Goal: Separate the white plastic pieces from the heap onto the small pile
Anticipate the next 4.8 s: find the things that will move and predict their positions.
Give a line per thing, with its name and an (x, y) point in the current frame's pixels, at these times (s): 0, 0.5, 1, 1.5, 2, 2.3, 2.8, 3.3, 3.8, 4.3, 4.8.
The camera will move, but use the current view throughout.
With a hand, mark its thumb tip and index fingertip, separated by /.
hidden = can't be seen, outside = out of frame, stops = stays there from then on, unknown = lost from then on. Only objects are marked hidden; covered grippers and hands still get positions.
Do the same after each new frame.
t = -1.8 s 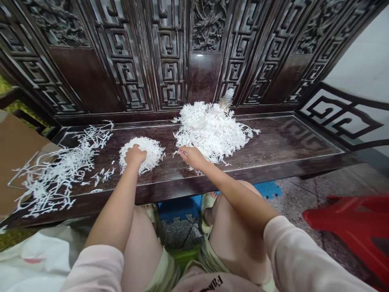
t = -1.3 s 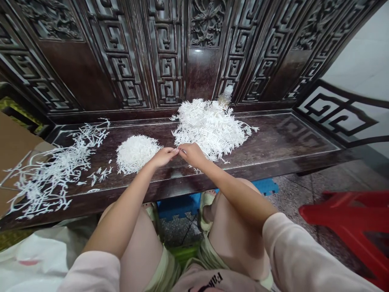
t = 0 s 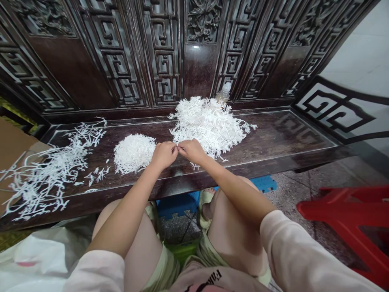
small white plastic piece: (177, 148) (178, 146) (131, 140) hidden hidden hidden hidden hidden hidden hidden hidden
left hand: (176, 149)/(176, 153) (177, 148)/(175, 154) (133, 139)/(135, 138) (174, 143)/(175, 145) (181, 147)/(177, 144) (175, 142)/(172, 143) (168, 139)/(169, 141) (178, 143)/(178, 147) (173, 145)/(172, 143) (177, 149)/(175, 151) (172, 147)/(173, 152)
right hand: (179, 148)/(180, 151) (183, 144)/(185, 149) (197, 139)/(195, 143) (182, 138)/(177, 140) (184, 138)/(178, 140) (183, 137)/(179, 142) (179, 143)/(183, 145) (183, 140)/(186, 141) (178, 144)/(182, 146) (177, 147)/(179, 148) (179, 147)/(178, 153)

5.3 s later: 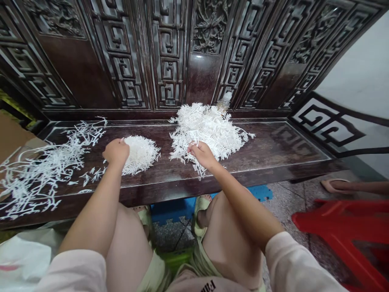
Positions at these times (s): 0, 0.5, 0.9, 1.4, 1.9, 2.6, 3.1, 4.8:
clump of white plastic pieces: hidden (175, 163) (177, 162) (179, 166) (178, 162) (177, 162) (181, 165) (177, 154)
left hand: (129, 139)/(129, 145) (142, 146)/(133, 140) (178, 156)/(175, 152) (180, 162)/(175, 162) (177, 154)/(174, 157) (169, 144)/(167, 147) unknown
right hand: (190, 145)/(188, 151) (180, 147)/(179, 153) (185, 141)/(185, 147) (182, 144)/(184, 150) (191, 139)/(188, 146) (176, 157)/(179, 161) (178, 160)/(183, 163) unknown

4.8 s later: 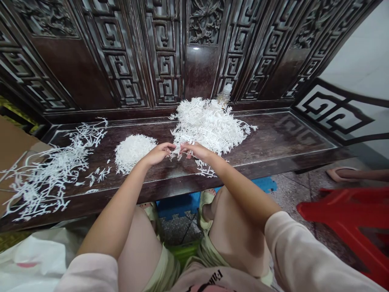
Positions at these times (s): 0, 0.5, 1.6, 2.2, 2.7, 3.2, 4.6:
clump of white plastic pieces: (179, 151) (179, 154) (177, 155) (179, 154) (178, 150) (181, 159) (179, 155)
left hand: (170, 153)/(176, 148) (174, 145)/(176, 149) (178, 147)/(173, 152) (179, 151)/(177, 153) (174, 139)/(175, 142) (139, 152)/(136, 152) (179, 149)/(177, 152)

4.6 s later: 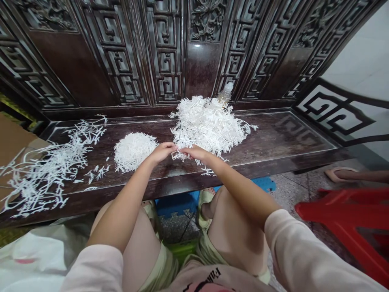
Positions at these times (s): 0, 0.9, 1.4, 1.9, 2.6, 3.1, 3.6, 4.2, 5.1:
white plastic sprig: hidden hidden (175, 156) (179, 153) (180, 151) (180, 150) (180, 146) (167, 141) (141, 140)
left hand: (179, 147)/(177, 150) (142, 132)/(142, 134) (158, 143)/(157, 143) (181, 153)/(180, 152) (180, 148)/(177, 149) (178, 147)/(177, 147) (178, 146)/(177, 146) (171, 144)/(170, 147) (145, 141)/(140, 141)

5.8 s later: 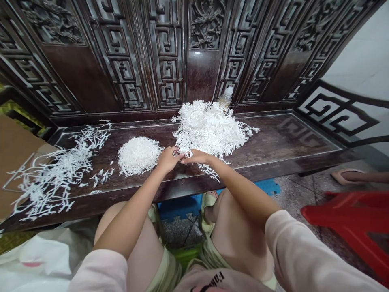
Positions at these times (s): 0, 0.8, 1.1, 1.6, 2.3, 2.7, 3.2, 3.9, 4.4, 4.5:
small bunch of white plastic pieces: (184, 153) (175, 153) (176, 152) (178, 153) (181, 154) (182, 152) (160, 145) hidden hidden hidden
left hand: (183, 155)/(181, 153) (179, 149)/(175, 149) (180, 154)/(177, 150) (181, 155)/(177, 150) (182, 155)/(179, 159) (182, 154)/(180, 156) (165, 147)/(164, 147) (162, 148)/(161, 145) (180, 155)/(181, 148) (180, 154)/(180, 150)
right hand: (182, 163)/(182, 162) (196, 138)/(205, 135) (191, 143)/(189, 138) (179, 155)/(178, 152) (182, 151)/(184, 153) (184, 148)/(183, 151) (191, 142)/(191, 145) (181, 151)/(182, 154) stops

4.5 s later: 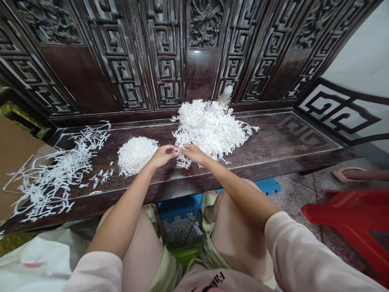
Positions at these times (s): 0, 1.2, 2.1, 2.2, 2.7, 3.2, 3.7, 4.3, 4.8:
white plastic sprig: (180, 152) (182, 149) (175, 152) (174, 152) (172, 151) (174, 148) hidden hidden hidden
white plastic sprig: hidden hidden hidden hidden hidden hidden (187, 146) (175, 149) (174, 150)
left hand: (180, 153)/(180, 150) (187, 156)/(184, 157) (149, 147)/(144, 142) (161, 146)/(160, 145) (172, 151)/(169, 156) (174, 147)/(173, 153) (142, 152)/(141, 152) (175, 149)/(173, 153) (176, 152)/(174, 155)
right hand: (180, 150)/(181, 154) (186, 144)/(185, 146) (175, 149)/(175, 150) (174, 149)/(175, 150) (172, 151)/(174, 154) (174, 146)/(176, 151) (186, 144)/(187, 147) (175, 150)/(177, 153) (174, 152)/(176, 155)

